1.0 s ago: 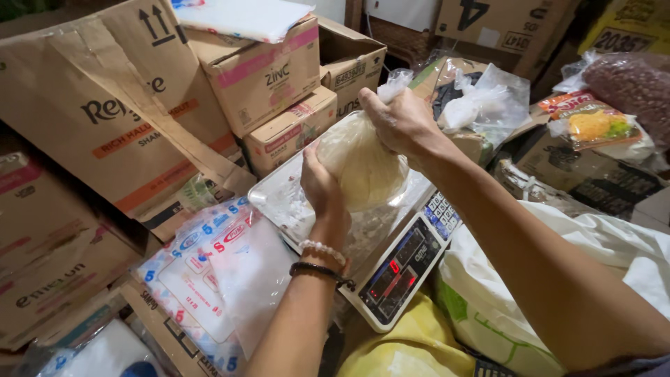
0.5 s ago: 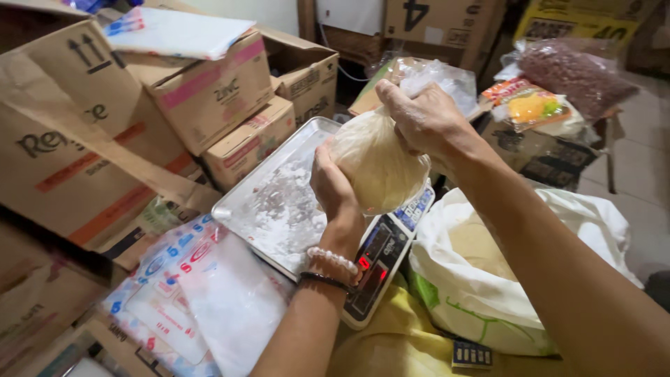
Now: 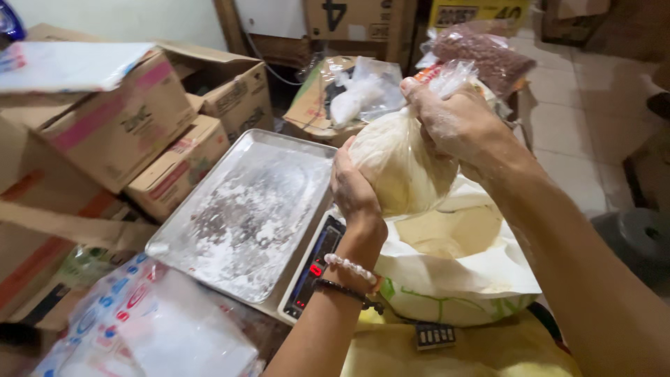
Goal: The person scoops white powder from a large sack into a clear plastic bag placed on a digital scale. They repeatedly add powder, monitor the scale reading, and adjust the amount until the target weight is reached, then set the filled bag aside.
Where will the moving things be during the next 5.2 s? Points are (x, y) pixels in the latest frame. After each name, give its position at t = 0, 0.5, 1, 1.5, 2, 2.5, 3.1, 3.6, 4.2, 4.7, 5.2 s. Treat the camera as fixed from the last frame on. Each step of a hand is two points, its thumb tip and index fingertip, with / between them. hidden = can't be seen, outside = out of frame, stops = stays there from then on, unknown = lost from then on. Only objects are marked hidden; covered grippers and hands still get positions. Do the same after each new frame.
clear plastic bag filled with powder: (403, 164) (503, 179) (602, 203) (658, 244) (647, 289) (608, 338) (610, 331) (610, 331) (610, 331) (610, 331) hidden
left hand: (339, 152)/(358, 136) (447, 155)/(462, 144) (543, 162)/(558, 158) (606, 196)/(614, 197) (611, 250)/(605, 251) (592, 265)/(588, 269) (595, 261)/(592, 269) (580, 224)/(591, 235) (474, 187)/(484, 189) (396, 193)/(404, 193) (291, 219)/(299, 211)
right hand: (409, 84)/(414, 123) (543, 97)/(528, 133) outside/(662, 150) outside outside (660, 328)/(640, 341) outside (638, 207)/(623, 212) (488, 169)/(482, 178) (402, 187)/(399, 186) (304, 208)/(300, 198)

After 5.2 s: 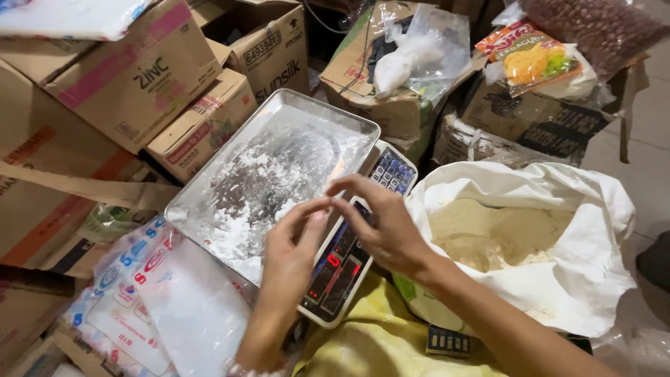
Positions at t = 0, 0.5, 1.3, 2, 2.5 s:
empty clear plastic bag: (199, 306) (199, 306) (180, 299) (172, 303) (172, 298)
left hand: (318, 214)/(329, 203) (204, 371)/(178, 324) (208, 374)/(206, 356) (194, 360)/(189, 357) (198, 360)/(188, 357)
right hand: (334, 205)/(331, 191) (244, 284)/(241, 270) (230, 353)/(225, 340) outside/(210, 358) (221, 361)/(211, 345)

